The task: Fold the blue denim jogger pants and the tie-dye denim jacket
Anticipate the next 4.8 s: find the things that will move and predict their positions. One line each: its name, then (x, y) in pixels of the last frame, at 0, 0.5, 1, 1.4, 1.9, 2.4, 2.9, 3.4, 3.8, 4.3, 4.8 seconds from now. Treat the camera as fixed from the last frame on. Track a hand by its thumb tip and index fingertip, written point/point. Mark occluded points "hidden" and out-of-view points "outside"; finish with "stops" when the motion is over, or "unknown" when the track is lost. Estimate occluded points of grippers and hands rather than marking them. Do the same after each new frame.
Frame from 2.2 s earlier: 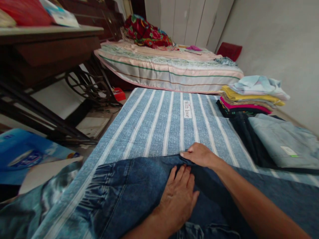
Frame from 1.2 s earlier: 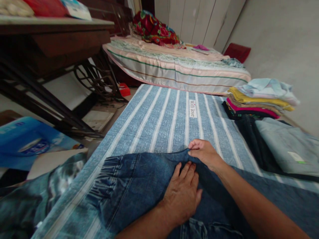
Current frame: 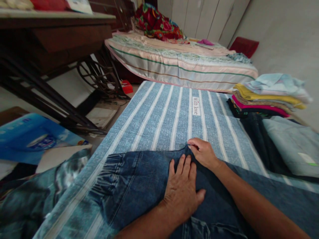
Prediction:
blue denim jogger pants: (216, 195) (212, 193) (210, 196) (207, 196) (204, 196) (205, 195) (204, 196) (204, 196) (205, 197) (206, 197) (204, 199)
left hand: (207, 190)/(195, 164) (207, 190)/(193, 163) (206, 190)/(193, 161) (163, 171)/(165, 162) (156, 166)/(150, 158) (156, 162)/(147, 159) (153, 158)/(152, 152) (174, 183)/(174, 165) (171, 188)/(172, 171) (169, 187)/(168, 172) (170, 191)/(169, 176)
right hand: (191, 145)/(187, 145) (191, 148)/(187, 146) (189, 160)/(182, 155) (187, 164)/(182, 158) (187, 165)/(182, 158) (187, 164)/(183, 158) (187, 164)/(182, 158) (187, 164)/(182, 160) (187, 164)/(182, 160) (187, 164)/(182, 160) (164, 161)/(163, 160)

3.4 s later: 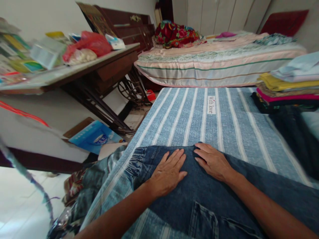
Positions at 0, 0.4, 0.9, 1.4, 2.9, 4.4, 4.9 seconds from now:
left hand: (186, 174)/(186, 159) (182, 176)/(184, 163) (180, 176)/(181, 164) (181, 178)/(181, 167) (185, 183)/(186, 168) (193, 172)/(192, 157) (204, 165)/(206, 156)
right hand: (198, 159)/(194, 154) (198, 159)/(193, 154) (198, 159)/(194, 154) (178, 154)/(177, 153) (175, 154)/(181, 149) (198, 145)/(198, 143) (202, 144)/(202, 140)

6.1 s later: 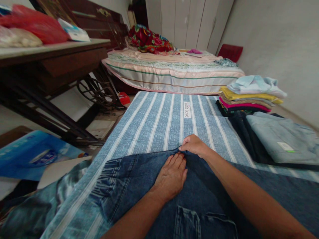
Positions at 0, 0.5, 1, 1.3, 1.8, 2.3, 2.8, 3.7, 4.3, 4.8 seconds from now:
blue denim jogger pants: (200, 188) (200, 187) (200, 187) (199, 188) (198, 187) (196, 186) (195, 184) (195, 177) (196, 179) (196, 177)
left hand: (186, 170)/(187, 160) (186, 170)/(188, 160) (187, 170)/(188, 160) (186, 168)/(187, 157) (185, 165)/(186, 157) (187, 155)/(185, 153) (193, 152)/(187, 154) (203, 151)/(193, 151) (206, 150)/(194, 149) (204, 148)/(195, 147)
right hand: (180, 149)/(184, 150) (178, 148)/(178, 143) (181, 147)/(178, 144) (181, 145)/(176, 143) (181, 144)/(180, 140) (190, 148)/(189, 145) (201, 153)/(203, 153) (214, 155)/(218, 156) (237, 164)/(244, 166) (247, 164)/(253, 167)

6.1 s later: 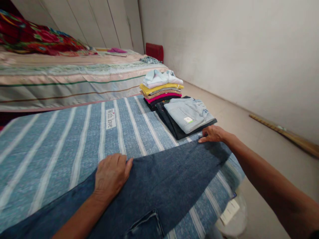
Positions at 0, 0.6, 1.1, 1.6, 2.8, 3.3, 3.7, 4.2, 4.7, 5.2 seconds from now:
blue denim jogger pants: (125, 201) (123, 200) (122, 200) (123, 199) (123, 218) stops
left hand: (133, 160)/(126, 163) (159, 170)/(165, 158) (160, 173)/(165, 157) (161, 172)/(164, 157) (165, 178)/(167, 160) (143, 175)/(140, 159) (138, 179)/(136, 162) (107, 220)/(101, 197) (102, 216)/(97, 196) (170, 177)/(173, 163)
right hand: (199, 141)/(204, 138) (202, 140)/(208, 137) (201, 135)/(209, 135) (206, 131)/(209, 132) (183, 179)/(183, 158) (163, 192)/(160, 169) (165, 191)/(162, 169) (165, 190)/(162, 169) (175, 208)/(168, 186) (173, 209)/(169, 185)

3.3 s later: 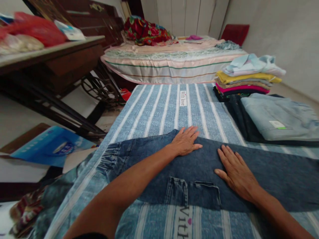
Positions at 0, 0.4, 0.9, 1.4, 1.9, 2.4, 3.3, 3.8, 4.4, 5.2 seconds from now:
left hand: (203, 146)/(200, 133) (199, 147)/(197, 134) (175, 158)/(171, 143) (172, 154)/(170, 141) (229, 162)/(233, 153) (229, 160)/(232, 147) (229, 161)/(232, 148) (205, 156)/(203, 142) (191, 155)/(189, 141) (168, 158)/(165, 143)
right hand: (216, 168)/(218, 150) (217, 169)/(218, 151) (218, 169)/(219, 151) (225, 187)/(223, 167) (223, 187)/(224, 167) (223, 190)/(227, 170) (235, 190)/(246, 170) (214, 198)/(219, 169) (224, 196)/(224, 169) (210, 166)/(213, 148)

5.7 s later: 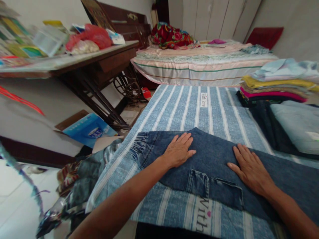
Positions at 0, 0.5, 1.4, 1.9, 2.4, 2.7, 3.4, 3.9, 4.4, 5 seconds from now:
right hand: (229, 165)/(233, 149) (229, 164)/(234, 149) (227, 162)/(232, 148) (196, 135)/(195, 133) (185, 134)/(186, 135) (183, 136)/(186, 136) (181, 132)/(188, 131) (182, 128)/(188, 127) (182, 133)/(186, 134) (183, 136)/(184, 136)

